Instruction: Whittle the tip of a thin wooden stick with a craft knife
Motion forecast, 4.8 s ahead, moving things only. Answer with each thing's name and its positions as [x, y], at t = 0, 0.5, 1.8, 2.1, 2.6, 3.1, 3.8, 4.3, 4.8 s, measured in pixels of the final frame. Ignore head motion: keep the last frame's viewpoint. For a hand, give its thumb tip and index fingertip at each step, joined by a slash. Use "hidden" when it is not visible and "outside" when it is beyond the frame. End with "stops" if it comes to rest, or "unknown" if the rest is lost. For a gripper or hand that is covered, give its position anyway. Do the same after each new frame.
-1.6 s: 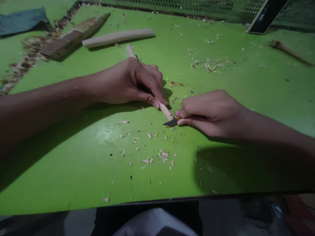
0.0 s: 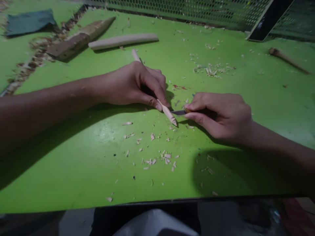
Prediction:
craft knife: [186, 111] [181, 123] [179, 124] [178, 125] [175, 125] [177, 124] [178, 123] [176, 124] [175, 123]
right hand: [184, 116]/[189, 118] [182, 123]/[184, 128] [179, 123]/[182, 128] [179, 122]/[183, 128] [177, 122]/[184, 131] [177, 122]/[183, 129] [177, 121]/[186, 130] [175, 121]/[181, 129] [175, 124]/[181, 129]

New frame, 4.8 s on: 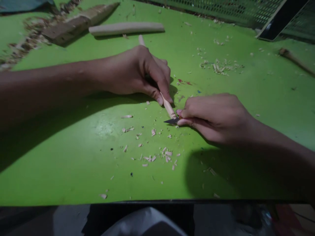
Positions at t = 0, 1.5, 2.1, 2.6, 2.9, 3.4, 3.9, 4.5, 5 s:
thin wooden stick with carved tip: [167, 106] [172, 104] [173, 102] [171, 103] [171, 104] [170, 105] [169, 107] [169, 107] [171, 113]
craft knife: [179, 120] [192, 129] [205, 92] [189, 112] [184, 113] [185, 114] [182, 115] [178, 117] [183, 116]
left hand: [172, 102]/[170, 100] [168, 102]/[176, 100] [173, 103]/[177, 100] [174, 105]/[177, 101] [172, 105]/[175, 100] [171, 104]/[174, 101] [169, 105]/[173, 100] [165, 107]/[172, 107] [167, 113]/[172, 112]
right hand: [179, 121]/[184, 127] [186, 115]/[184, 122] [201, 98]/[200, 100] [188, 114]/[179, 116] [190, 114]/[179, 116] [191, 114]/[186, 116] [191, 116]/[183, 115] [186, 115]/[178, 116] [194, 113]/[187, 119]

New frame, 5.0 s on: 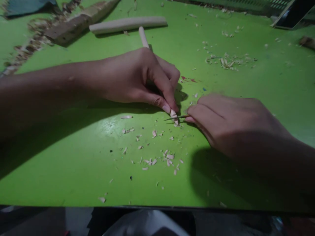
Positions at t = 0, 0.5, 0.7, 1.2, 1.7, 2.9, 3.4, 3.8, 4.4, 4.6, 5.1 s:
craft knife: [186, 117] [187, 116] [190, 114] [186, 117] [183, 117] [187, 115] [184, 115] [182, 116] [189, 116] [191, 116] [193, 114]
left hand: [169, 113]/[174, 112] [171, 113]/[176, 112] [171, 114]/[177, 112] [172, 114]/[177, 111] [175, 114]/[176, 110] [177, 114]/[178, 109] [180, 114]/[177, 110] stops
right hand: [198, 114]/[190, 120] [199, 109]/[202, 123] [203, 108]/[204, 124] [199, 113]/[196, 123] [196, 114]/[192, 122] [191, 114]/[194, 121] [192, 113]/[187, 115] [194, 114]/[188, 117] [192, 114]/[195, 121] [195, 113]/[201, 124] [190, 115]/[201, 125]

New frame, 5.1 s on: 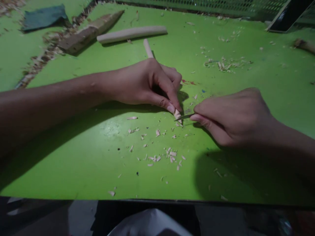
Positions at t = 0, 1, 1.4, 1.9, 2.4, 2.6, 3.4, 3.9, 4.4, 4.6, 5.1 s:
craft knife: [193, 114] [184, 117] [182, 118] [188, 115] [188, 115] [185, 116] [192, 112] [188, 115] [188, 114] [186, 114] [182, 115]
left hand: [181, 114]/[179, 109] [178, 116]/[177, 111] [181, 115]/[177, 113] [183, 116]/[178, 111] [185, 115]/[179, 113] [184, 114]/[178, 112] [185, 115]/[178, 112] [175, 113]/[178, 112] [174, 113]/[177, 111] [174, 113]/[176, 111] [179, 114]/[177, 112]
right hand: [191, 115]/[201, 124] [196, 115]/[190, 118] [189, 116]/[184, 117] [189, 115]/[196, 120] [198, 114]/[198, 121] [194, 113]/[194, 120] [190, 114]/[196, 120] [188, 114]/[193, 119] [188, 115]/[191, 119] [190, 115]/[194, 121] [185, 117]/[194, 122]

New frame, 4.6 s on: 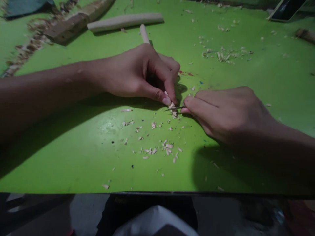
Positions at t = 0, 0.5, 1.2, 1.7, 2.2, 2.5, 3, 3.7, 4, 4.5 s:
left hand: [170, 105]/[173, 103] [176, 106]/[174, 104] [179, 107]/[173, 103] [182, 108]/[174, 103] [178, 107]/[175, 103] [173, 106]/[175, 103] [180, 106]/[174, 103] [176, 107]/[174, 102] stops
right hand: [187, 107]/[192, 114] [183, 109]/[191, 115] [181, 111]/[186, 112] [181, 112]/[179, 110] [189, 108]/[195, 115] [189, 107]/[192, 114] [188, 106]/[195, 115] [188, 106]/[197, 116] [188, 105]/[193, 115] [189, 106]/[187, 109]

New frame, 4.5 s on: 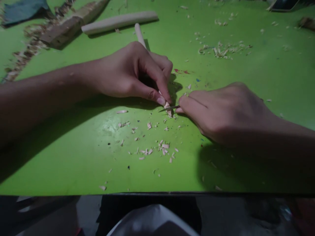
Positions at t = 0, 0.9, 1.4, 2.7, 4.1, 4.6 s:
thin wooden stick with carved tip: [167, 105] [166, 106] [166, 105] [168, 105] [94, 75] [129, 44]
craft knife: [179, 106] [178, 108] [175, 108] [186, 92] [216, 18] outside
left hand: [170, 108]/[169, 103] [170, 107]/[168, 102] [170, 108]/[168, 103] [172, 105]/[172, 102] [174, 93]/[174, 92] [175, 102]/[178, 101]
right hand: [185, 105]/[184, 107] [181, 108]/[187, 114] [187, 107]/[185, 115] [186, 95]/[190, 105] [198, 31]/[214, 29] [185, 6]/[221, 19]

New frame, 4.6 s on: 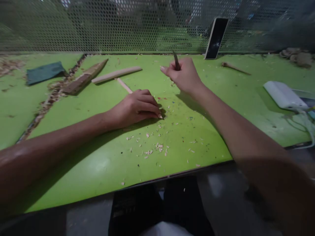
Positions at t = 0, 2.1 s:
thin wooden stick with carved tip: [129, 90] [148, 118]
craft knife: [178, 66] [156, 119]
left hand: [160, 116]/[163, 116] [150, 118]/[150, 117]
right hand: [156, 69]/[173, 75] [157, 116]/[165, 126]

